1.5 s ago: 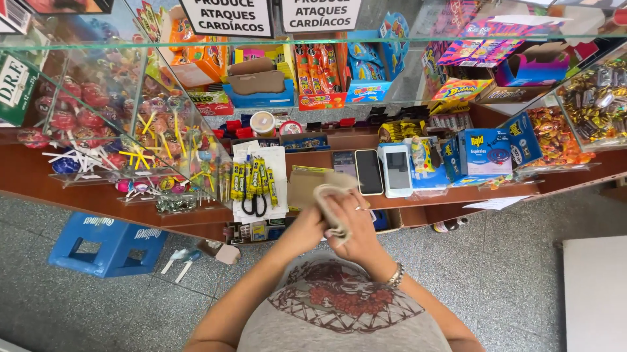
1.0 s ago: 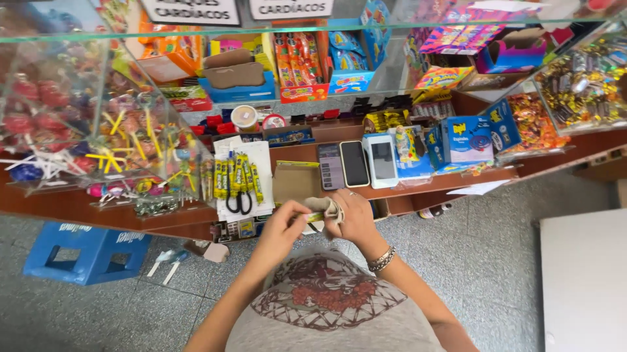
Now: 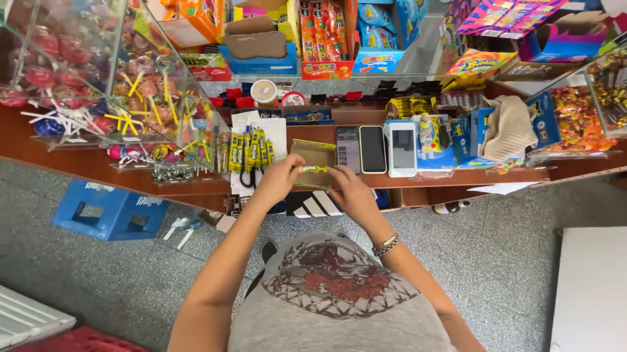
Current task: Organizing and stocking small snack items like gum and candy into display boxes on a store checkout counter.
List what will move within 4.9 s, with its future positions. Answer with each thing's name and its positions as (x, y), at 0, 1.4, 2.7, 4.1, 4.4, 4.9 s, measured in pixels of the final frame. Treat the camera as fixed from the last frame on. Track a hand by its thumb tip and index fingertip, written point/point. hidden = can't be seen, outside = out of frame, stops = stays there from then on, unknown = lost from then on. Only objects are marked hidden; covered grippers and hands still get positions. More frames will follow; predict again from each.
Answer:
yellow wrapped candy stick: (313, 169) (307, 188) stops
yellow wrapped candy stick: hidden hidden (322, 196) (309, 182) stops
yellow wrapped candy stick: hidden hidden hidden hidden (255, 144) (269, 166)
left hand: (303, 168)/(304, 163) (265, 154)/(254, 147) (311, 203)/(309, 191) (266, 155)/(254, 152) (259, 160)/(250, 160) (253, 168)/(251, 166)
right hand: (331, 193)/(327, 172) (320, 190)/(325, 179) (343, 201)/(339, 190) (317, 189)/(322, 173) (319, 187)/(321, 176) (317, 188)/(318, 164)

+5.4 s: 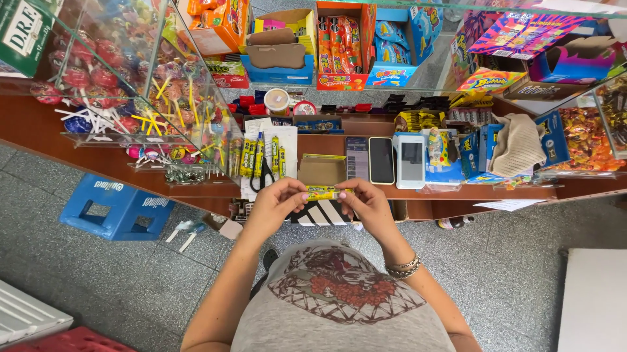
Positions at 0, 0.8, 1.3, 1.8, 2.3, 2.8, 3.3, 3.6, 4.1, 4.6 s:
yellow wrapped candy stick: (282, 161) (282, 161) (282, 161) (282, 154) (312, 183) (325, 180) (324, 177) stops
yellow wrapped candy stick: (275, 154) (275, 154) (275, 154) (275, 154) (275, 154) (275, 154) (275, 154) (275, 154) (274, 146) (318, 176)
left hand: (306, 196)/(305, 192) (309, 181)/(316, 176) (311, 179)/(312, 178) (290, 167)/(280, 171) (301, 191)/(301, 183) (314, 185)/(317, 176) (315, 174)/(314, 177) (316, 184)/(313, 178) (281, 164)/(272, 167) (304, 184)/(302, 176)
right hand: (342, 195)/(338, 187) (336, 182)/(334, 180) (335, 183)/(332, 181) (337, 186)/(333, 182) (334, 186)/(331, 170) (339, 181)/(339, 174) (337, 176)/(338, 176) (332, 177)/(337, 178) (338, 179)/(338, 175) (337, 184)/(333, 167)

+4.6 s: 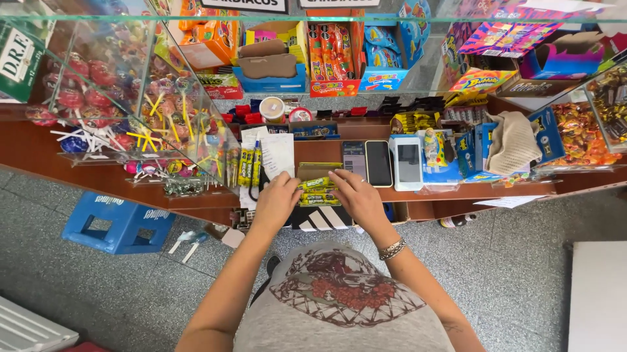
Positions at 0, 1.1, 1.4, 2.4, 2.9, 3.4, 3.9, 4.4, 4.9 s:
yellow wrapped candy stick: (256, 166) (256, 155) (260, 159) (326, 171) (330, 171) (329, 171) (327, 171) stops
pair of yellow wrapped candy sticks: (246, 167) (246, 167) (246, 167) (246, 167) (246, 167) (246, 167) (246, 167) (246, 158) (258, 153)
left hand: (301, 191)/(299, 184) (270, 171)/(264, 169) (264, 175)/(254, 174) (314, 171)/(313, 169) (317, 172)/(321, 168) (315, 173)/(321, 170) (320, 179)/(326, 175) (253, 168)/(243, 153) (255, 168)/(252, 165)
right hand: (334, 190)/(329, 174) (340, 180)/(334, 176) (339, 183)/(334, 178) (336, 203)/(333, 200) (336, 202)/(329, 192) (337, 205)/(328, 194) (337, 204)/(328, 194) (337, 210)/(331, 199) (338, 211)/(330, 204)

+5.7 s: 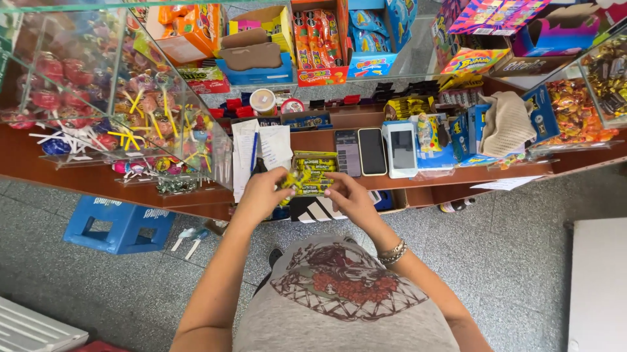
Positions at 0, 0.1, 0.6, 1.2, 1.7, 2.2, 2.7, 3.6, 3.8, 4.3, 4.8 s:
yellow cardboard display box: (315, 172) (315, 172) (315, 172) (315, 172) (317, 172) (315, 173) (317, 179) (387, 188) (406, 174) (439, 100) (443, 78)
pair of yellow wrapped candy sticks: (299, 183) (306, 187) (313, 176) (323, 178) (323, 181) hidden hidden hidden hidden hidden hidden
left hand: (293, 194)/(289, 180) (301, 202)/(299, 186) (300, 183)/(301, 170) (318, 188)/(322, 179) (313, 187)/(314, 183) (293, 178)/(290, 182) (288, 181)/(294, 167) (403, 148)/(395, 162) (428, 135)/(416, 146) (400, 84)/(391, 87) (423, 94)/(416, 66)
right hand: (326, 192)/(324, 176) (321, 193)/(320, 173) (326, 172)/(328, 168) (335, 172)/(336, 169) (340, 184)/(342, 183) (333, 189)/(334, 191) (331, 203)/(332, 203) (413, 189)/(409, 160) (426, 184)/(426, 160) (457, 115)/(462, 107) (450, 94)/(453, 86)

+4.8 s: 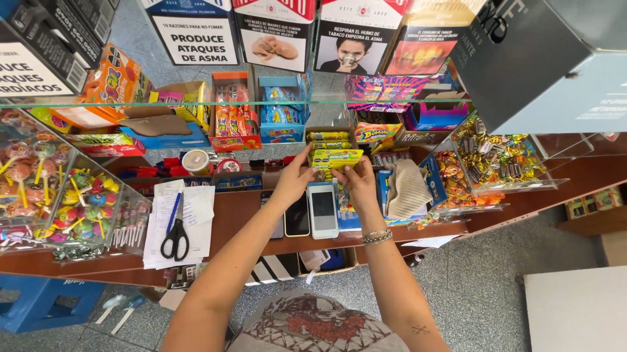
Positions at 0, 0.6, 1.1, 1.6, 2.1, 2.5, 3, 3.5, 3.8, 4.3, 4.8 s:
yellow cardboard display box: (332, 153) (329, 132) (324, 124) (321, 109) (324, 114) stops
pink and purple candy box: (384, 93) (384, 93) (384, 93) (384, 93) (386, 94) (388, 89) (348, 185) (283, 263) (258, 271) (261, 283) (290, 275)
left hand: (317, 166)/(311, 142) (315, 149)/(308, 138) (311, 198)/(307, 163) (284, 241)/(287, 223) (267, 259)/(275, 254) (283, 265)/(293, 263) (282, 264)/(289, 252) (237, 275)/(226, 231) (222, 274)/(220, 241) (210, 284)/(220, 245) (241, 271)/(246, 234)
right hand: (346, 166)/(348, 159) (332, 161)/(344, 135) (329, 136)/(330, 132) (323, 126)/(322, 117) (421, 82)/(462, 56) (412, 86)/(410, 82) (379, 200)/(374, 194) (305, 284)/(304, 270) (273, 293)/(270, 277) (268, 313)/(270, 291) (301, 301)/(307, 280)

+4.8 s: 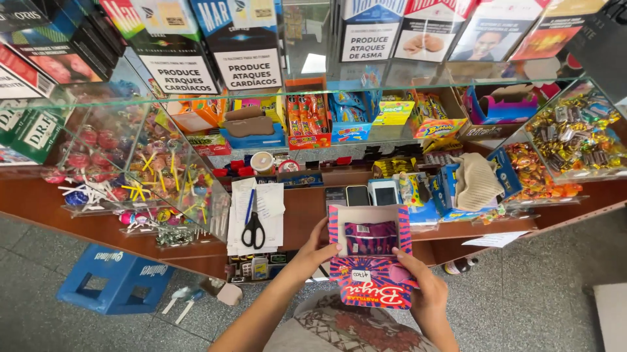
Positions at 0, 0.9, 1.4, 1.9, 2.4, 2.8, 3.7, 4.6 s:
pink and purple candy box: (372, 256) (464, 137) (446, 87) (465, 88) stops
orange Mogul candy box: (194, 112) (194, 112) (194, 112) (194, 112) (177, 118) (198, 109) (404, 179) (398, 204)
left hand: (340, 245)/(330, 218) (395, 229)/(385, 212) (362, 240)/(364, 232) (299, 199)/(301, 188) (209, 112)/(214, 120) (235, 89)/(229, 80) (387, 200)/(377, 194) (372, 225)/(376, 211)
right hand: (393, 275)/(399, 255) (483, 152)/(494, 142) (471, 75)/(481, 69) (508, 107)/(523, 93) (437, 220)/(435, 208) (445, 229)/(439, 221) (462, 177)/(433, 164) (451, 158)/(410, 161)

